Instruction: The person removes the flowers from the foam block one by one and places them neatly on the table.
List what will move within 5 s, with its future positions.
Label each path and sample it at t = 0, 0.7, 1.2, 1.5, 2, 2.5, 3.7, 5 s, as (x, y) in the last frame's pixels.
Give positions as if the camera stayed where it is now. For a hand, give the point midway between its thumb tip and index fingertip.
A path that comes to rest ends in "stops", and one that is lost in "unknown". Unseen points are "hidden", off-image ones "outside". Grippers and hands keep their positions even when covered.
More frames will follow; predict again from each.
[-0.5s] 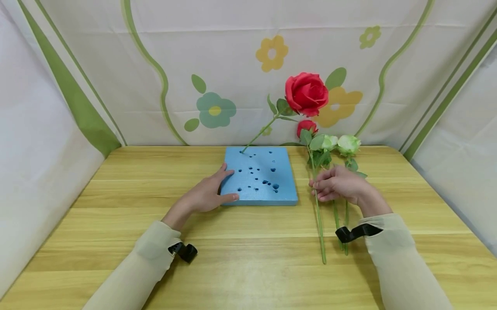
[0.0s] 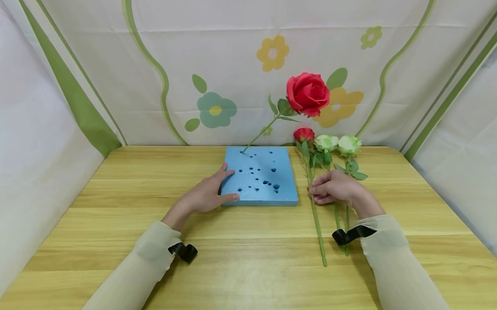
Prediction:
right hand: (311, 190) (313, 185) (319, 165) (317, 160) (307, 153) (286, 144) (263, 125) (265, 126)

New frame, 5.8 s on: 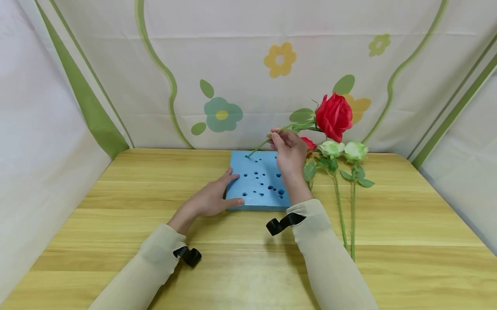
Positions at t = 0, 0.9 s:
red rose with shorter stem: (295, 125) (308, 120)
right hand: (272, 131) (284, 123)

